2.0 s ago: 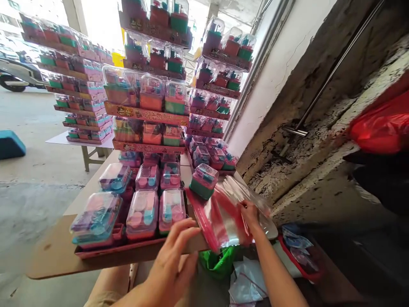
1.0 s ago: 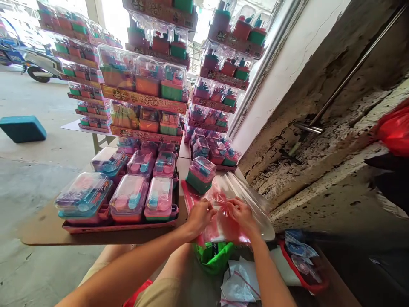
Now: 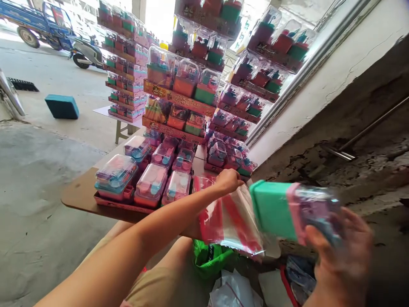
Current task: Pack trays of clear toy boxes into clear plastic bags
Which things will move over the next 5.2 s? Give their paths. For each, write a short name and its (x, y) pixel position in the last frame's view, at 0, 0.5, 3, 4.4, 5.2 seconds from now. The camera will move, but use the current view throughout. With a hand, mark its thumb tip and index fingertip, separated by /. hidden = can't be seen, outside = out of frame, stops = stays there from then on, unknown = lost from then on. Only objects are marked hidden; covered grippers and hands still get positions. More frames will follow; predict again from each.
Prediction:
green toy box with clear lid: (295, 213) (231, 192) (211, 196) stops
clear plastic bag: (230, 217) (257, 182) (177, 260) (169, 276) (160, 279)
left hand: (243, 184)/(241, 185) (270, 118)/(269, 128) (128, 216)/(144, 219) (156, 221)/(166, 229) (160, 221)/(156, 227)
right hand: (300, 218)/(328, 201) (236, 189)/(246, 181) unknown

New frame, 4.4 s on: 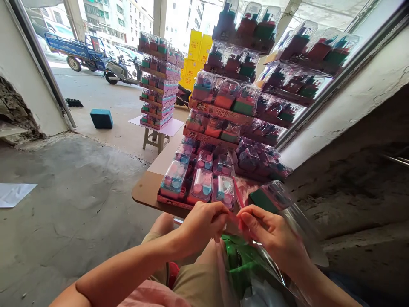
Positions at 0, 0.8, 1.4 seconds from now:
clear plastic bag: (251, 260) (244, 261) (240, 255)
left hand: (225, 217)/(233, 224) (226, 218)/(223, 222) (216, 204)/(213, 211)
right hand: (241, 211)/(238, 222) (229, 225)/(235, 224) (266, 226)/(269, 236)

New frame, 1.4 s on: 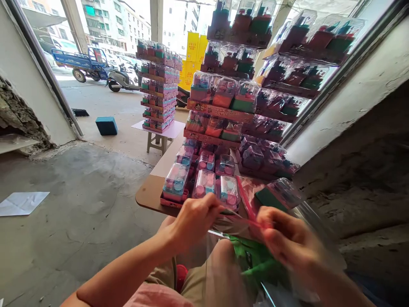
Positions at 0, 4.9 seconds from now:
clear plastic bag: (244, 260) (217, 188)
pink tray of clear toy boxes: (204, 178) (206, 187)
left hand: (218, 206)/(215, 213) (235, 170)/(234, 160)

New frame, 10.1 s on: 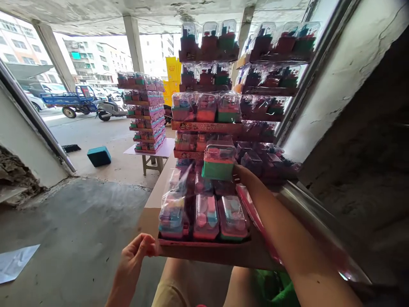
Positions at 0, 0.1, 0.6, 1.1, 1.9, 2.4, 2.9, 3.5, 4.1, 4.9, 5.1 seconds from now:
clear plastic bag: (203, 207) (203, 208) (207, 203) (208, 205) (204, 211) (208, 215) stops
left hand: (153, 236)/(155, 246) (145, 228)/(156, 239) (194, 210)/(162, 177) (190, 204)/(174, 179) (173, 238)/(170, 215) (169, 227)/(187, 238) (181, 220)/(189, 228) (185, 222)/(185, 234) (170, 229)/(173, 241) (148, 248)/(171, 248) (134, 234)/(161, 232)
right hand: (227, 161)/(226, 168) (227, 164)/(226, 171) (226, 164)/(225, 169) (225, 166)/(226, 171) (226, 166)/(230, 169) (245, 175)/(233, 172) (231, 239)/(216, 233) (236, 215)/(217, 207) (212, 205)/(202, 204) (212, 210)/(203, 205) (212, 211)/(203, 204)

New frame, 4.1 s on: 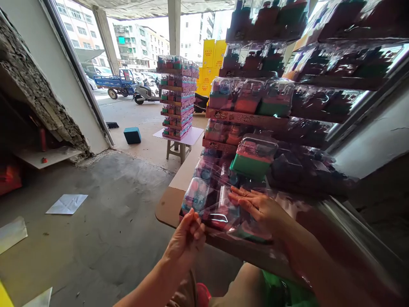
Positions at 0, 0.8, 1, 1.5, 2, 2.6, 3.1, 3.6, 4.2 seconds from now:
clear plastic bag: (229, 207) (230, 210) (230, 208) (229, 207) (229, 207) (221, 202) (227, 204) (229, 202) (230, 205)
left hand: (196, 210)/(196, 221) (174, 221)/(192, 227) (164, 205)/(185, 210) (184, 212)/(183, 219) (186, 215)/(182, 221) unknown
right hand: (238, 200)/(226, 196) (237, 205)/(227, 197) (237, 206)/(227, 197) (275, 243)/(270, 244) (269, 244)/(269, 258) (258, 159)/(256, 167) (259, 160)/(255, 163) (262, 166)/(262, 169) (282, 240)/(276, 235)

